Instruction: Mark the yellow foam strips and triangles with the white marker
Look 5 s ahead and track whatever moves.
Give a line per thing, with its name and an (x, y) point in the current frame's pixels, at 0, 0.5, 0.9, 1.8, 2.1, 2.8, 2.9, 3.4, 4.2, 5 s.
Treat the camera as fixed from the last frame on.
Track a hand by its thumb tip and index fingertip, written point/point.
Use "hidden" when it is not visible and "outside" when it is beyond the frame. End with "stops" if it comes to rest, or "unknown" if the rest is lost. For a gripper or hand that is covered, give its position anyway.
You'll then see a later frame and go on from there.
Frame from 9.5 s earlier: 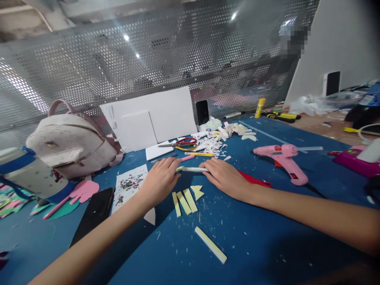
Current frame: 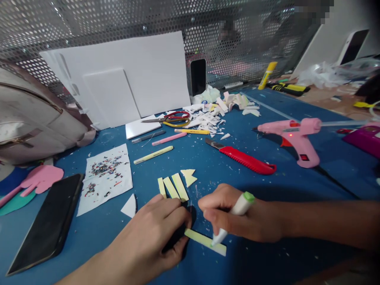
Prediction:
white marker with green end: (233, 218) (234, 220) (232, 215) (224, 212) (226, 214) (220, 217) (227, 217) (232, 221) (230, 195) (229, 196)
long yellow foam strip: (205, 241) (205, 242) (206, 242) (206, 241) (206, 241) (206, 242) (205, 241) (206, 242) (152, 203) (153, 197)
left hand: (179, 233)/(187, 233) (181, 230)/(189, 233) (181, 228)/(188, 233) (181, 231)/(185, 236) (182, 230)/(185, 234) (183, 228)/(186, 234) (183, 229)/(187, 233) (184, 228)/(189, 233) (135, 189)/(144, 192) (144, 190)/(146, 178)
right hand: (202, 219)/(228, 232) (203, 222)/(232, 238) (201, 221)/(232, 235) (196, 216)/(213, 222) (198, 220)/(218, 226) (198, 228)/(211, 227) (199, 223)/(218, 231) (199, 221)/(227, 233) (209, 178)/(222, 211) (208, 176)/(220, 210)

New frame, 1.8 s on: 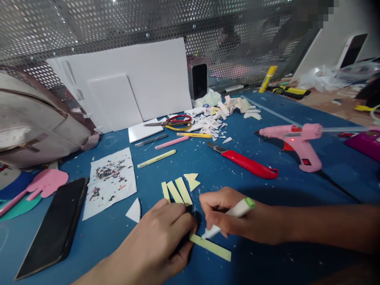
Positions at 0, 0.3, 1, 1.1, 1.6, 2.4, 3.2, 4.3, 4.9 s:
white marker with green end: (229, 219) (230, 220) (225, 223) (231, 223) (236, 227) (234, 202) stops
long yellow foam strip: (210, 247) (210, 246) (210, 247) (210, 247) (210, 247) (156, 208) (157, 202) (143, 216) (154, 206)
left hand: (185, 236)/(189, 241) (186, 235)/(189, 240) (187, 233)/(190, 239) (187, 234)/(192, 239) (188, 234)/(193, 239) (139, 194)/(149, 198) (148, 195)/(150, 183) (122, 232)/(156, 199) (144, 225)/(154, 189)
right hand: (201, 222)/(217, 228) (203, 226)/(222, 232) (203, 234)/(215, 233) (204, 230)/(223, 237) (204, 227)/(231, 238) (214, 184)/(226, 217) (212, 183)/(224, 216) stops

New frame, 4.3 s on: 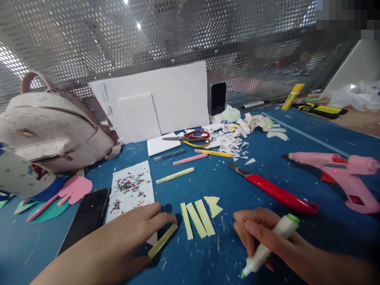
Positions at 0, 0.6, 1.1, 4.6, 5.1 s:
white marker with green end: (270, 245) (269, 244) (270, 244) (210, 221) (210, 198)
long yellow foam strip: (163, 241) (173, 228) (175, 224) stops
left hand: (141, 255)/(176, 223) (163, 249)/(173, 210) (174, 226)/(175, 187) (181, 264)/(181, 270) (180, 267)/(179, 270)
right hand: (244, 219)/(255, 256) (241, 217)/(254, 256) (245, 219)/(255, 255) (194, 219)/(209, 227) (196, 187)/(203, 204)

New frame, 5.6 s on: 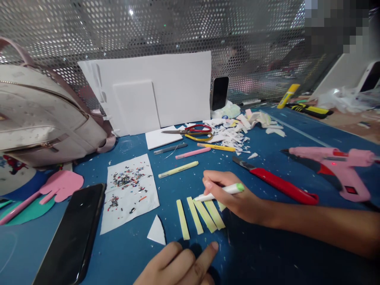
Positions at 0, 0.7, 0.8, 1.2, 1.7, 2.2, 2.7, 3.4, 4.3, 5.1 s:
white marker with green end: (220, 193) (231, 206) (231, 207) (235, 187) (228, 189) (239, 204) (244, 211) (272, 251) outside hidden
clear marker cap: hidden hidden hidden hidden hidden hidden hidden (196, 255) (209, 284) hidden
left hand: (206, 265)/(200, 272) (215, 277)/(201, 271) (217, 281)/(201, 271) (216, 277)/(202, 272) (228, 284)/(209, 273) (225, 282)/(207, 272) (229, 284)/(207, 274) (204, 264)/(200, 253) unknown
right hand: (204, 181)/(217, 196) (209, 193)/(228, 210) (210, 195)/(229, 211) (219, 171)/(227, 194) (212, 175)/(222, 192) (218, 190)/(235, 207) (219, 202)/(239, 217) (264, 250)/(250, 262) outside (198, 166)/(196, 162)

